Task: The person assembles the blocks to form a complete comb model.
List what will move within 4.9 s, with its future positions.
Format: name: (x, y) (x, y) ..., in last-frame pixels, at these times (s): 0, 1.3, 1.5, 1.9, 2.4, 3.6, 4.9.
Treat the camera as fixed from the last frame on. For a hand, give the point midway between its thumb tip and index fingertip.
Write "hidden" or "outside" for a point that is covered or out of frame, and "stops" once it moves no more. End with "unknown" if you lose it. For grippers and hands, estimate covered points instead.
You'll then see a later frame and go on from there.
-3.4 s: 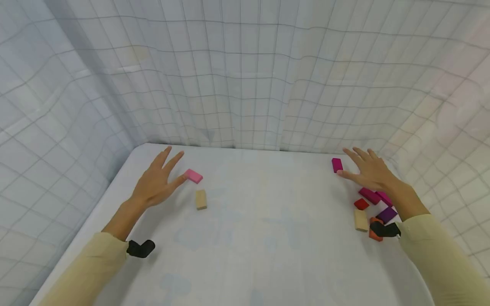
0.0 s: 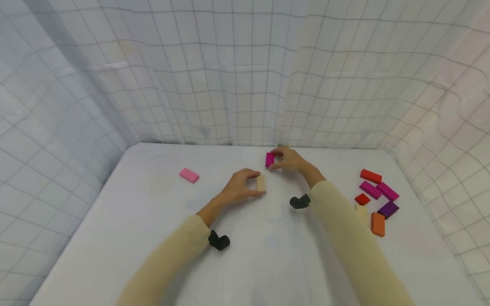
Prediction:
plain wooden block: (261, 184) (267, 175) stops
light pink block: (189, 175) (189, 175) (189, 175) (189, 175) (189, 175) (189, 175) (211, 174)
left hand: (255, 185) (258, 178) (258, 178) (258, 178) (258, 178) (180, 173) (204, 174)

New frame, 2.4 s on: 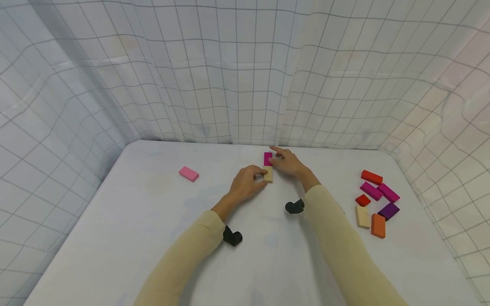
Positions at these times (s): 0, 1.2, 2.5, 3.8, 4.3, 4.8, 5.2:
light pink block: (189, 174) (189, 174) (211, 173) (266, 190) stops
left hand: (258, 177) (179, 172) (204, 173) (258, 190) stops
right hand: (262, 154) (261, 166) stops

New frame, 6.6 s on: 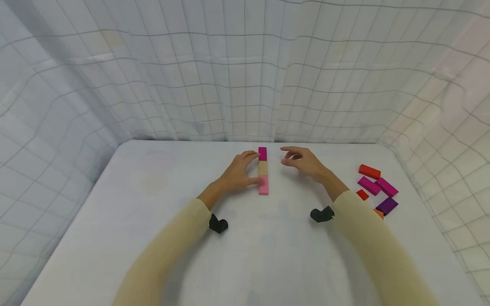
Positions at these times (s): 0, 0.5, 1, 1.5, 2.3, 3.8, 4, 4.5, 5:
small red square block: (363, 195) (363, 195) (363, 195) (361, 197) (356, 193) (272, 199) (269, 200) (263, 197) (262, 196)
right hand: (273, 155) (319, 159) (347, 177) (353, 198) (346, 194) (264, 201) (261, 201) (258, 199) (256, 199)

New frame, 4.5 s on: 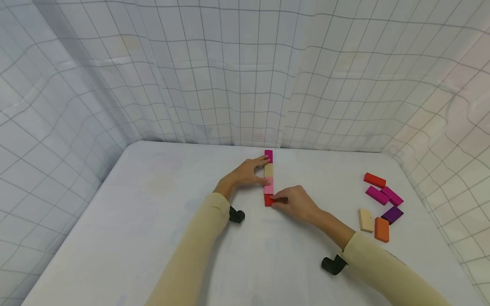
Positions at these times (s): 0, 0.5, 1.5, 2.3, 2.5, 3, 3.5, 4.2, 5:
plain wooden block: (366, 220) (366, 220) (366, 220) (366, 220) (366, 220) (366, 220) (366, 219) (348, 212) (293, 214)
right hand: (264, 203) (262, 202) (294, 199) (330, 206) (338, 209) (356, 216) (355, 221) (336, 214) (282, 215)

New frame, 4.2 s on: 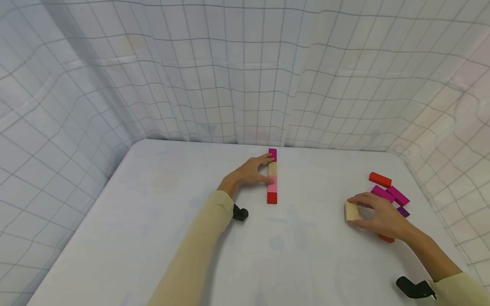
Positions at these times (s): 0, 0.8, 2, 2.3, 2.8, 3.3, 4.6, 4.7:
plain wooden block: (352, 212) (297, 212) (272, 213) stops
orange rectangular block: (387, 238) (387, 238) (387, 238) (387, 238) (387, 238) (387, 238) (388, 228) (388, 228)
right hand: (340, 213) (285, 214) (265, 219) (266, 218) (281, 218) (317, 217) (376, 228) (379, 230)

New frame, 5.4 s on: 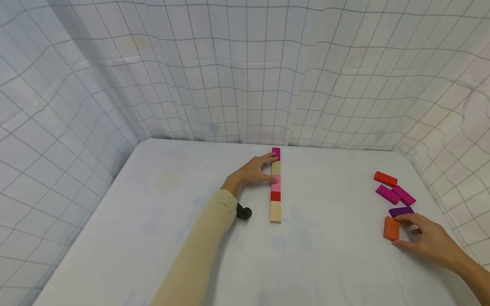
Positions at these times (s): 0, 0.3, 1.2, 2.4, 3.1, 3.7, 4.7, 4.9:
orange rectangular block: (391, 229) (387, 228) (339, 221) (277, 237) stops
right hand: (384, 232) (381, 231) (333, 223) (272, 241) (272, 239) (271, 238) (296, 232) (314, 224)

